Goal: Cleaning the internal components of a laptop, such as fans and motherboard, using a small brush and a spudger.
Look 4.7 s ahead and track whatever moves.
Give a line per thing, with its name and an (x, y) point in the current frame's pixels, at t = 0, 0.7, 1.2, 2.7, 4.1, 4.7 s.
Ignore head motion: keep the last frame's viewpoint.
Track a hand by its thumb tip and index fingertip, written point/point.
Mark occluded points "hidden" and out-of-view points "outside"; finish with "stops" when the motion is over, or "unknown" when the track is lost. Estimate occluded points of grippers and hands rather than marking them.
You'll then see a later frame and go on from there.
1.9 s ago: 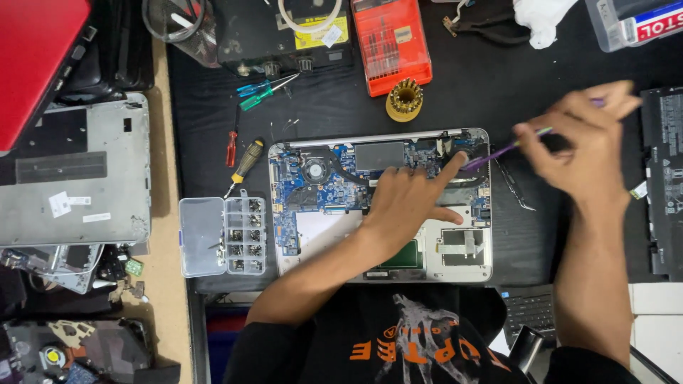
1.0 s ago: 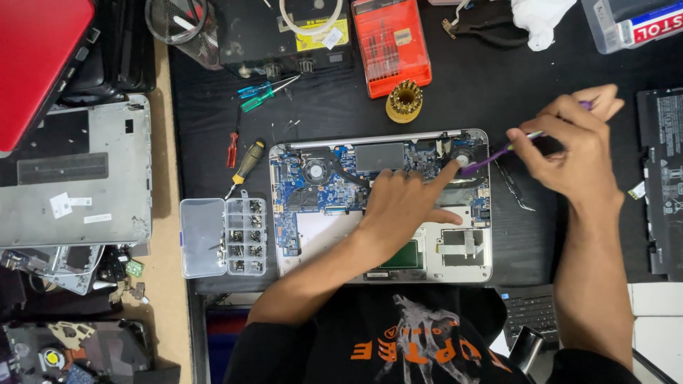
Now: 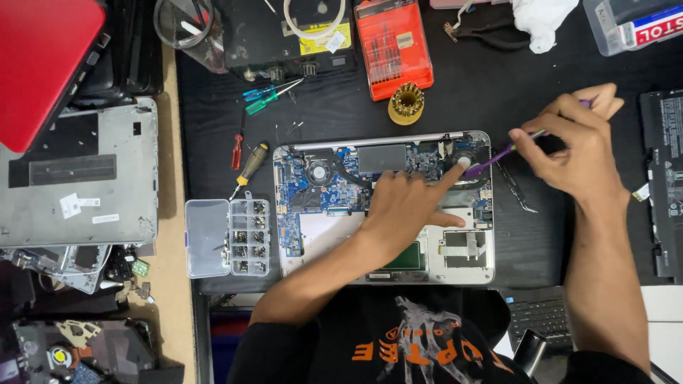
purple toothbrush: (528, 138) (540, 130) (545, 126) (528, 124) stops
left hand: (462, 227)/(460, 159) (466, 223)/(460, 156) (467, 227)/(465, 157) (488, 235)/(468, 164) stops
right hand: (515, 127)/(528, 132) (526, 116)/(539, 124) (524, 115)/(538, 119) (512, 113)/(525, 119) stops

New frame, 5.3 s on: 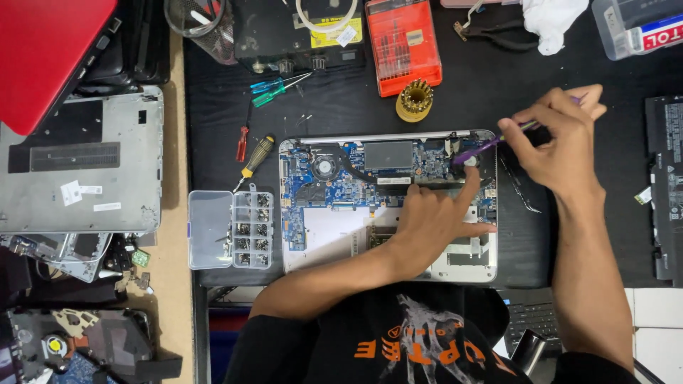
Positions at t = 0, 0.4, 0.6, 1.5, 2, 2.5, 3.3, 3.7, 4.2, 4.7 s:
purple toothbrush: (518, 130) (520, 130) (542, 126) (529, 129) (541, 125) (518, 133) (531, 129) (540, 123) (521, 126) (541, 119)
right hand: (505, 117)/(516, 125) (506, 118)/(516, 128) (528, 110)/(536, 123) (515, 115)/(524, 124) (527, 109)/(535, 122) (510, 118)/(520, 123) (517, 114)/(526, 123) (522, 111)/(530, 118) (513, 113)/(519, 117) (523, 107)/(532, 116)

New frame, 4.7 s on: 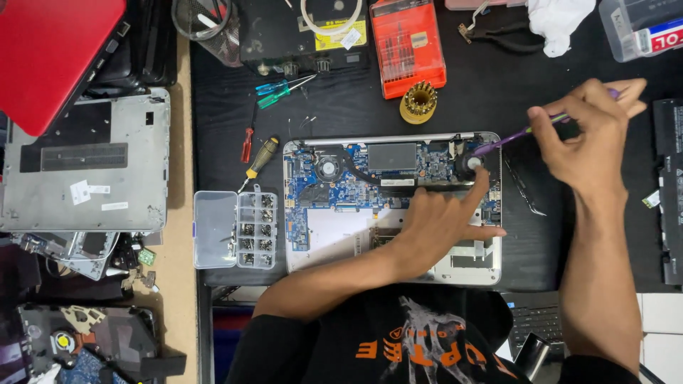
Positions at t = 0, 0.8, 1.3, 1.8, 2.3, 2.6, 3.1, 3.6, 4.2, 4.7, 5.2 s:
purple toothbrush: (546, 122) (526, 129) (543, 123) (525, 131) (543, 125) (536, 127) (535, 127) (530, 126) (521, 131) (525, 127) (544, 124)
left hand: (503, 238)/(481, 172) (504, 235)/(469, 169) (502, 235)/(471, 162) (504, 236)/(477, 167) (502, 233)/(477, 170) (499, 230)/(474, 168) (499, 231)/(471, 168) (500, 232)/(474, 162) (499, 234)/(479, 169) (498, 231)/(470, 167) (467, 188)/(463, 151)
right hand: (528, 110)/(537, 119) (516, 115)/(525, 122) (526, 108)/(533, 120) (516, 115)/(523, 122) (526, 112)/(532, 120) (521, 115)/(529, 123) (521, 114)/(530, 119) (518, 112)/(526, 123) (512, 115)/(520, 122) (513, 112)/(522, 125) (533, 109)/(540, 123)

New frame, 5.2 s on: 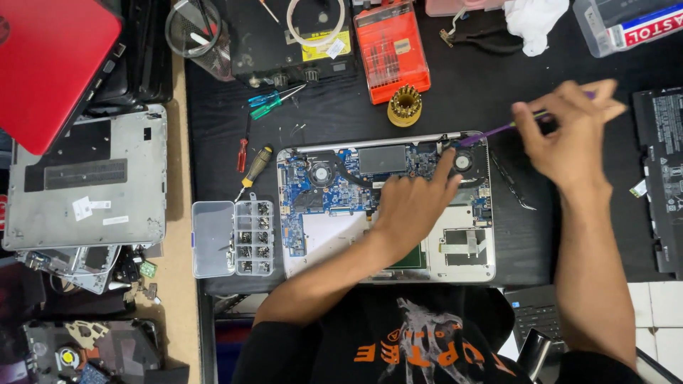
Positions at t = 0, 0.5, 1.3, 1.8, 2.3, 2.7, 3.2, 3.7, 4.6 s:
purple toothbrush: (527, 119) (541, 120) (545, 113) (561, 112) (517, 122) (458, 144) (438, 137) (425, 128) (385, 194)
left hand: (457, 185)/(450, 150) (432, 167)/(447, 146) (435, 170)/(447, 147) (434, 169)/(446, 148) (379, 161)/(374, 169) (341, 186)/(338, 194) (326, 224)/(345, 181) (328, 223)/(341, 183) (320, 226)/(326, 194)
right hand: (515, 105)/(524, 119) (522, 109)/(535, 120) (525, 101)/(531, 116) (551, 95)/(553, 114) (500, 115)/(509, 124) (448, 135)/(454, 137) (427, 134)/(435, 135) (413, 118)/(428, 124) (384, 199)/(383, 197)

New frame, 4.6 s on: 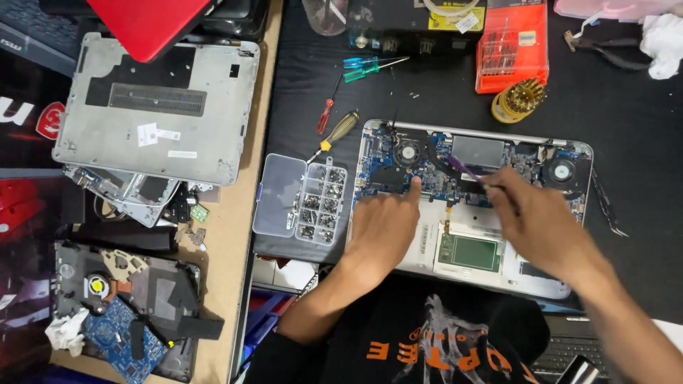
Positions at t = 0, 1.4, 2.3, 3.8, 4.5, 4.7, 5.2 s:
purple toothbrush: (489, 189) (466, 180) (479, 192) (477, 181) (473, 173) (493, 188) (475, 189)
left hand: (403, 208)/(414, 176) (401, 209)/(410, 180) (382, 202)/(398, 170) (389, 198)/(399, 170) stops
right hand: (490, 193)/(483, 192) (471, 183)/(474, 197) (487, 190)/(476, 185) (476, 184)/(474, 181) (475, 169)/(472, 161) (498, 183)/(494, 176) (478, 186)/(473, 175)

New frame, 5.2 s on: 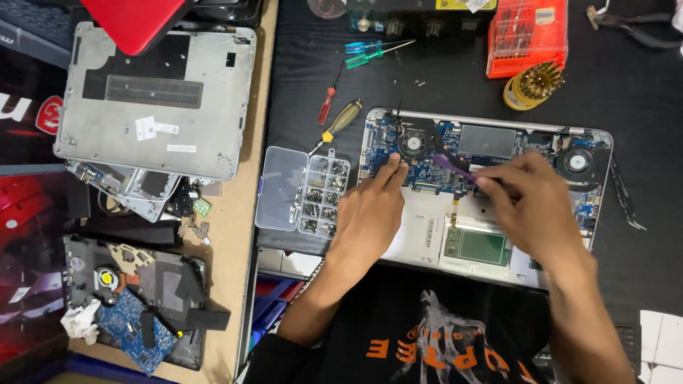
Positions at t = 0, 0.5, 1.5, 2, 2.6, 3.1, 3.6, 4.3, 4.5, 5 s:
purple toothbrush: (483, 183) (474, 193) (531, 206) (539, 222) (477, 180) (435, 185) (404, 215) (400, 202) (400, 205) (393, 226)
left hand: (395, 192)/(403, 164) (392, 193)/(404, 164) (386, 206)/(417, 185) (408, 218)/(450, 191) (360, 203)/(382, 175) (342, 215)/(355, 173) (341, 218)/(345, 170) (341, 223)/(346, 196) (343, 228)/(350, 196) (368, 234)/(348, 182)
right hand: (487, 181)/(481, 168) (480, 186)/(472, 177) (536, 208)/(531, 194) (555, 231)/(548, 211) (477, 186)/(470, 175) (440, 186)/(429, 176) (408, 209)/(394, 200) (403, 210)/(398, 208) (400, 209)/(396, 204) (406, 237)/(400, 234)

